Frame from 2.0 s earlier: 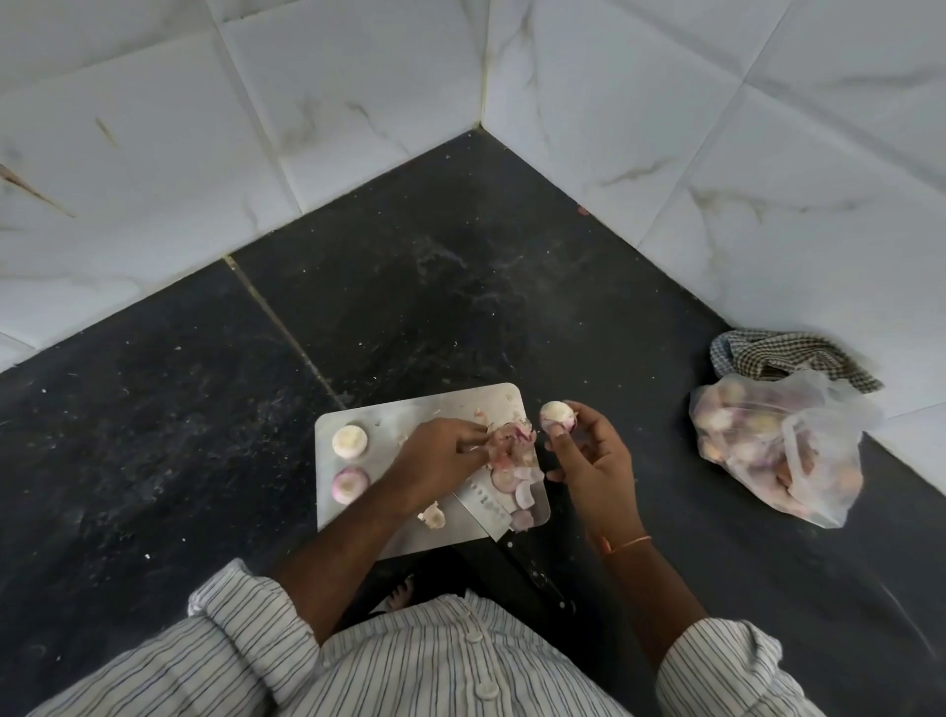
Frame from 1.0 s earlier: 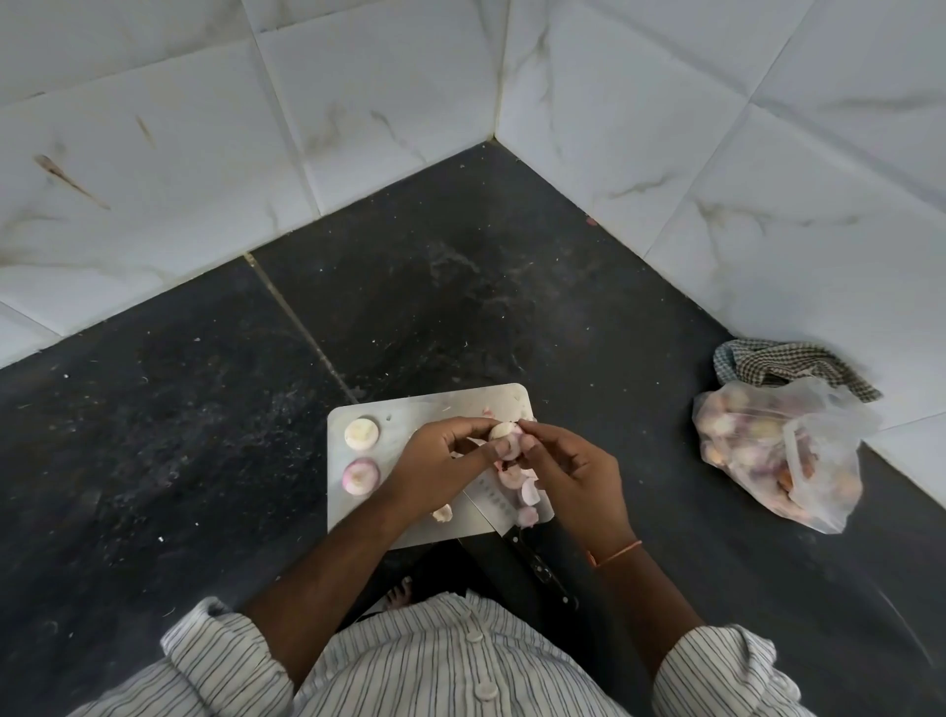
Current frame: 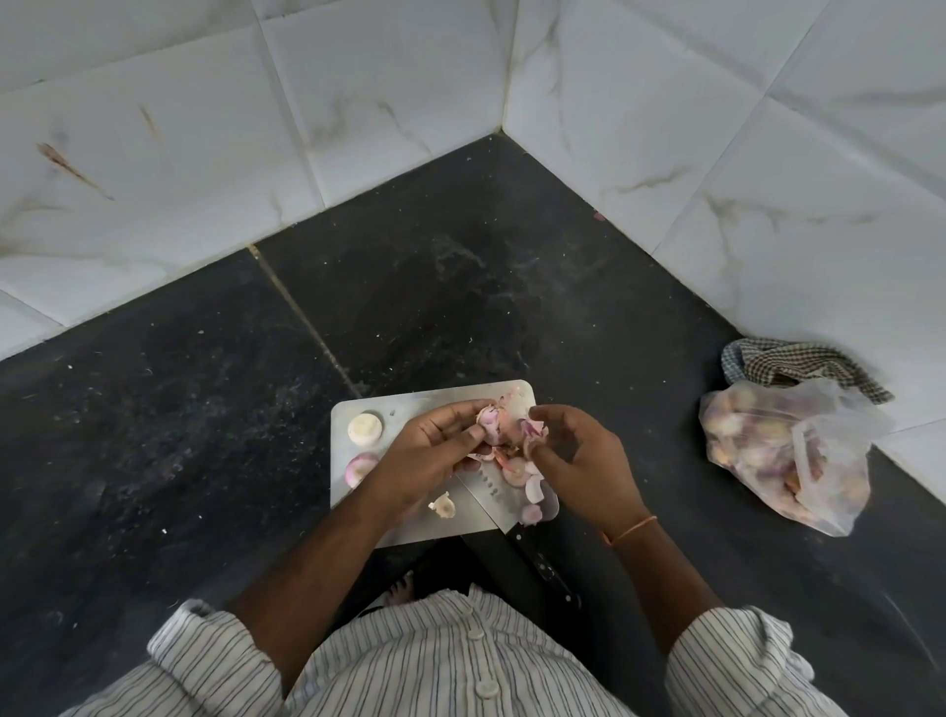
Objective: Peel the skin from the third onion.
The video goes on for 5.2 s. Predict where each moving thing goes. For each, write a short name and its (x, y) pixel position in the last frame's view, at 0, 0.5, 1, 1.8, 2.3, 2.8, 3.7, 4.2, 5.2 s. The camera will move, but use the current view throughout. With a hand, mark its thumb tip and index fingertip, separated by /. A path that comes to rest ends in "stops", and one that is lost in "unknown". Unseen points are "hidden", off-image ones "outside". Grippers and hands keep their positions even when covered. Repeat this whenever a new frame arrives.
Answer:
small pink onion: (489, 424) (518, 434) (522, 437) (523, 457) stops
left hand: (480, 431)/(495, 408) (510, 442)/(515, 411) (511, 432)/(513, 399) (503, 445)/(517, 431) (502, 444)/(507, 459) (502, 439)/(522, 435) (504, 420)/(519, 452) (510, 436)/(526, 402) (502, 432)/(524, 422)
right hand: (535, 444)/(532, 414) (515, 453)/(517, 429) (522, 454)/(520, 426) (515, 474)/(514, 437) (517, 479)/(519, 438) (526, 472)/(533, 431) (524, 463)/(529, 424) (528, 470)/(535, 430) (540, 450)/(527, 435)

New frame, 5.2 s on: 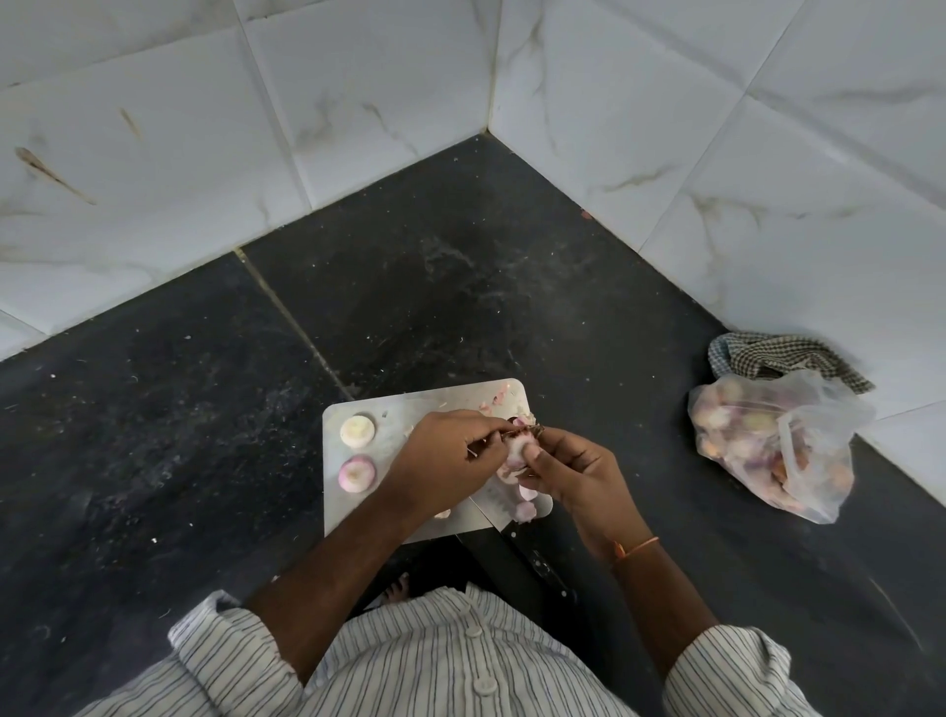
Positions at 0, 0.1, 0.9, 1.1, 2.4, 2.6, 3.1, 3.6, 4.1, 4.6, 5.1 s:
small pink onion: (519, 448) (517, 448) (433, 443) (421, 448) (435, 456) (440, 452) stops
black-handled kitchen knife: hidden hidden (499, 522) (498, 526) (501, 500) (483, 498) (486, 497) (485, 492) (477, 484) (480, 497) (490, 492)
left hand: (495, 430)/(516, 420) (493, 428)/(518, 419) (455, 456)/(447, 426) (446, 453)/(429, 440) (438, 459)/(432, 441) (445, 454)/(438, 433) (446, 459)/(434, 434) (449, 454)/(443, 441) (446, 451)/(441, 448) (446, 450)/(441, 450) (448, 457)/(442, 441)
right hand: (533, 447)/(520, 432) (534, 445)/(522, 432) (510, 558)/(521, 536) (506, 567)/(514, 548) (506, 526)/(512, 552) (495, 527)/(497, 549) (494, 525)/(500, 542) (497, 525)/(503, 543) (486, 515)/(493, 529) (492, 535)/(502, 551) (502, 516)/(509, 547)

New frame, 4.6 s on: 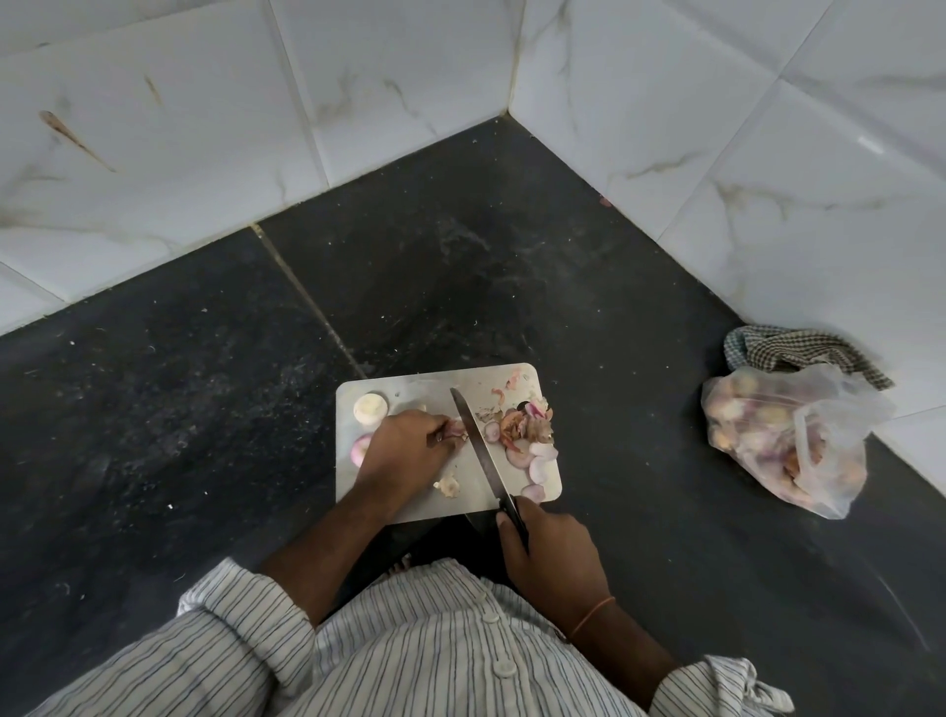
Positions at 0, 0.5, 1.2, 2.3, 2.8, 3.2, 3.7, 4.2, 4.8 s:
small pink onion: (452, 432) (455, 430) (445, 425) (485, 447) (488, 453) (489, 450) (488, 453) (501, 448) (534, 429)
black-handled kitchen knife: (492, 476) (503, 472) (514, 468) (516, 509) stops
left hand: (458, 430)/(453, 431) (460, 437)/(454, 421) (451, 427)/(443, 424) (484, 464)/(471, 441) (488, 469)/(481, 454) (491, 470)/(481, 461) (487, 466)/(475, 456) (499, 457)/(492, 444) (500, 458)/(502, 451)
right hand: (502, 515)/(511, 530) (513, 496)/(518, 527) (520, 495)/(521, 521) (488, 454)/(484, 427) (495, 461)/(478, 449) (499, 460)/(478, 452) (496, 453)/(478, 448) (512, 447)/(491, 444) (549, 426)/(520, 423)

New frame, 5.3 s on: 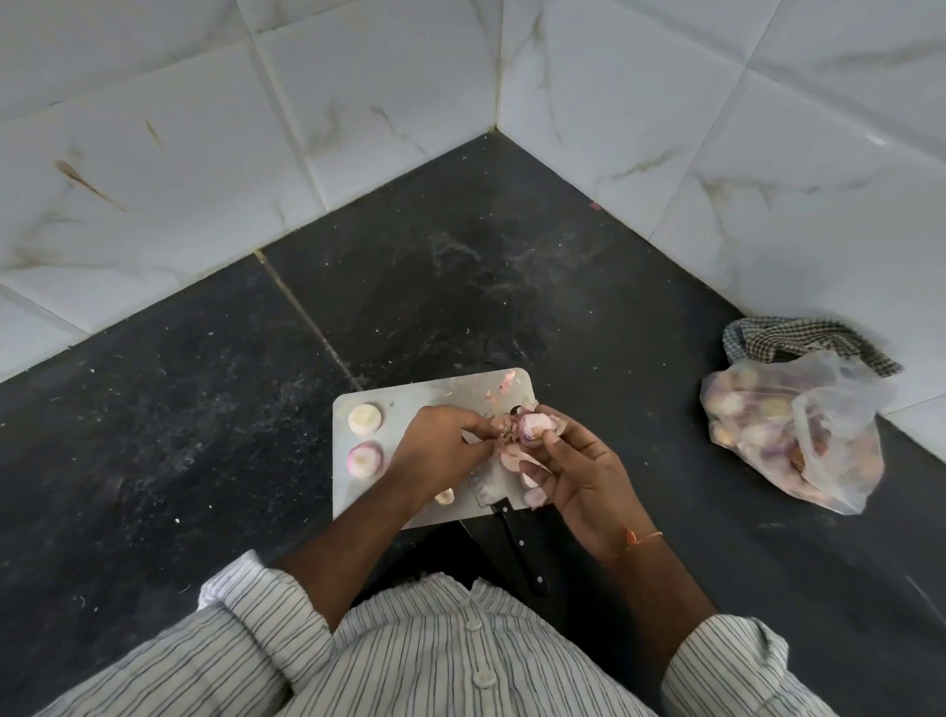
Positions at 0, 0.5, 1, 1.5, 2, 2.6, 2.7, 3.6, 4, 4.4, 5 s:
small pink onion: (537, 427) (533, 431) (520, 439) (509, 447) (507, 434) (509, 431) (510, 431) (540, 430) (538, 443) (525, 442) (521, 455)
left hand: (493, 439)/(498, 429) (523, 454)/(521, 418) (515, 457)/(517, 423) (512, 464)/(509, 442) (504, 430)/(490, 425) (485, 425)/(485, 437) (487, 425)/(485, 437) (472, 439)/(475, 459) (489, 435)/(507, 420) (501, 445)/(521, 413) (492, 423)/(503, 420)
right hand: (548, 434)/(534, 413) (549, 435)/(524, 427) (538, 430)/(510, 433) (526, 441)/(505, 443) (520, 440)/(510, 424) (515, 452)/(520, 424) (516, 454)/(521, 424) (553, 435)/(543, 416) (537, 457)/(539, 422) (530, 449)/(527, 424) (521, 464)/(513, 440)

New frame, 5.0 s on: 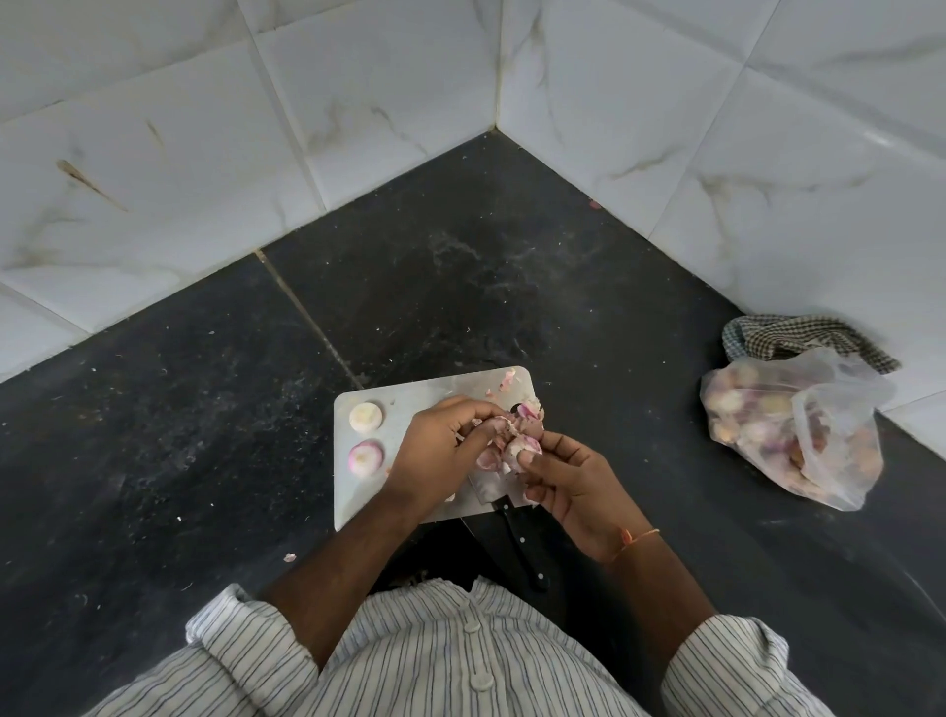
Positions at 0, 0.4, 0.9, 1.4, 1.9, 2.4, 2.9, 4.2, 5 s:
left hand: (493, 421)/(503, 417) (495, 429)/(511, 413) (518, 440)/(526, 415) (523, 450)/(517, 417) (504, 435)/(527, 438) (499, 441)/(510, 470) (503, 460)/(513, 469) (507, 443)/(519, 451) (506, 461)/(513, 422)
right hand: (521, 461)/(513, 437) (530, 471)/(528, 432) (527, 464)/(532, 422) (532, 466)/(522, 417) (527, 464)/(526, 418) (525, 474)/(536, 413) (520, 480)/(523, 427) (525, 473)/(531, 426) (526, 463)/(528, 422)

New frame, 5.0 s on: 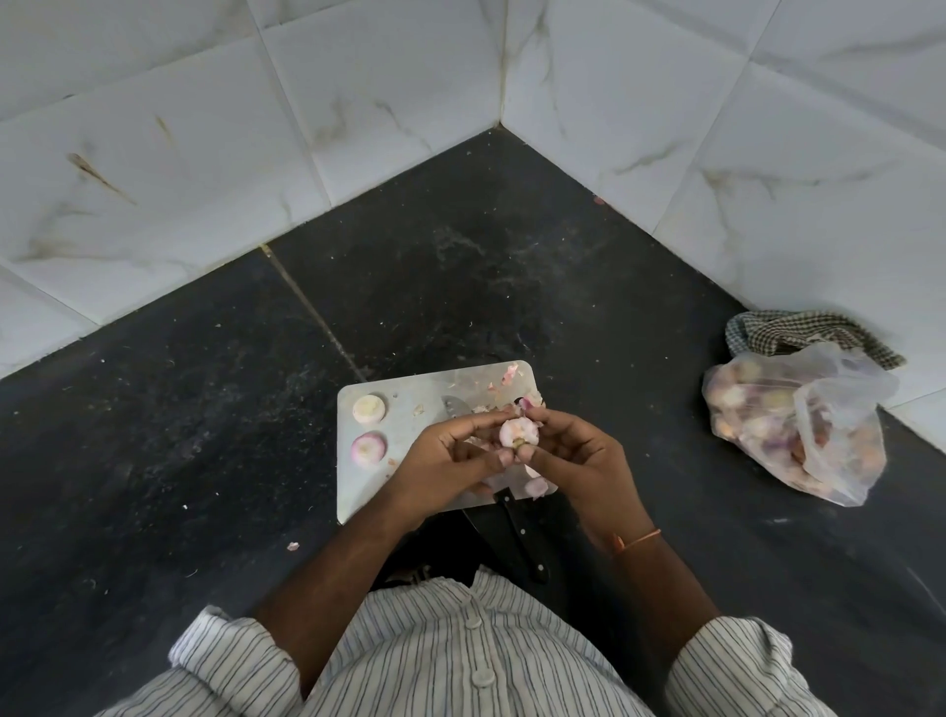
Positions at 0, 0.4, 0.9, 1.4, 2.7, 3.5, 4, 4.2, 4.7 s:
small pink onion: (519, 435) (515, 435) (518, 440) (517, 441) (509, 442) (524, 427) (523, 432) (523, 429) (557, 410)
left hand: (507, 452)/(514, 413) (505, 446)/(502, 431) (515, 450)/(512, 435) (517, 459)/(507, 438) (513, 450)/(498, 442) (516, 438)/(509, 422) (510, 444)/(505, 434) stops
right hand: (526, 453)/(529, 414) (520, 456)/(517, 415) (526, 458)/(521, 420) (529, 459)/(522, 420) (516, 460)/(510, 423) (530, 443)/(523, 411) (525, 448)/(522, 411) (525, 445)/(523, 411) (563, 425)/(555, 402)

